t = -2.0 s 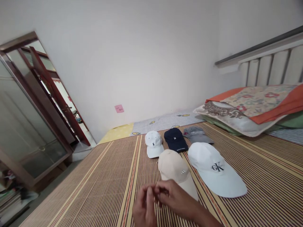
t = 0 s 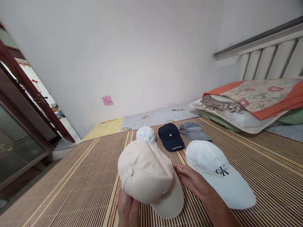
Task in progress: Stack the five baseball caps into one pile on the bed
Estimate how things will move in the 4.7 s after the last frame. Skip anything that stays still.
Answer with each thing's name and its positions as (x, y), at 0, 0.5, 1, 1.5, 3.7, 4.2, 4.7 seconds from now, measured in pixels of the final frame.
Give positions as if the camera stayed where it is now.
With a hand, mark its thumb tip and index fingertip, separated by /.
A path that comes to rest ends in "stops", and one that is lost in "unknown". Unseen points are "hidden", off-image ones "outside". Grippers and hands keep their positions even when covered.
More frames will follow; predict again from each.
beige baseball cap: (150, 177) (150, 188) (166, 198) (166, 198) (168, 187) (124, 193) (87, 199)
right hand: (178, 168)/(171, 166) (168, 180)/(168, 182) (174, 171)/(178, 173) (179, 164)/(175, 160) (180, 153)/(180, 149) (205, 144)/(202, 143) (206, 156)/(211, 150)

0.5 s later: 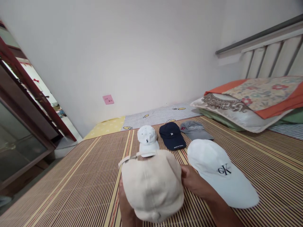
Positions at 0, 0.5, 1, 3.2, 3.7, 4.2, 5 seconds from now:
beige baseball cap: (151, 186) (168, 197) (169, 197) (170, 186) (126, 192) (89, 196) (89, 196)
white CK baseball cap: (220, 172) (220, 172) (220, 172) (220, 172) (220, 172) (220, 168) (158, 178)
right hand: (170, 179)/(169, 181) (175, 170)/(180, 172) (181, 163)/(177, 159) (182, 152)/(182, 148) (207, 143)/(204, 142) (208, 154)/(213, 149) (183, 161)/(174, 156)

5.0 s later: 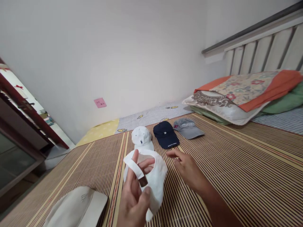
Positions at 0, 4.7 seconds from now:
white CK baseball cap: (148, 180) (71, 214)
white polo-logo baseball cap: (142, 138) (145, 144)
left hand: (149, 180)/(136, 154) (146, 158)/(145, 158)

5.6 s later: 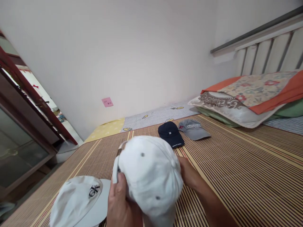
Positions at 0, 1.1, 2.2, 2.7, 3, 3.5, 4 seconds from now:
white polo-logo baseball cap: (150, 177) (193, 198) (160, 194) (179, 169) (126, 159) (111, 167) (111, 167)
left hand: (132, 170)/(128, 162) (173, 176)/(176, 176) unknown
right hand: (166, 158)/(163, 164) (177, 162)/(168, 169) (170, 186)/(160, 161) (192, 141)/(196, 132) (173, 154)/(172, 150) (176, 152)/(176, 151) (180, 145)/(179, 147)

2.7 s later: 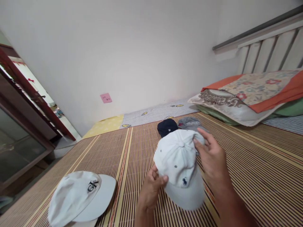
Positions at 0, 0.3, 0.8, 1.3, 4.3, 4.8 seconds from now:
white polo-logo baseball cap: (180, 165) (125, 155) (131, 161) stops
navy baseball cap: (167, 127) (167, 127) (167, 127) (167, 135) (160, 179) (160, 156)
left hand: (168, 176)/(166, 162) (125, 166)/(121, 162) (129, 175)/(128, 170) (137, 169)/(136, 166) (130, 164)/(137, 158) (148, 167)/(145, 158)
right hand: (192, 138)/(197, 129) (173, 150)/(172, 147) (175, 148)/(175, 148) (179, 142)/(178, 144) (167, 162)/(165, 165) (182, 144)/(184, 132)

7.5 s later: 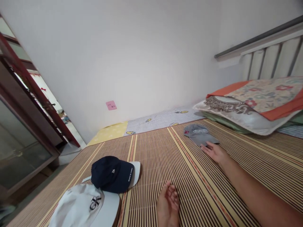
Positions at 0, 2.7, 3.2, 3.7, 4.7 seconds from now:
gray baseball cap: (200, 135) (195, 224) outside (192, 210) (193, 218)
right hand: (205, 143)/(206, 141) (204, 222)/(192, 207) outside unknown

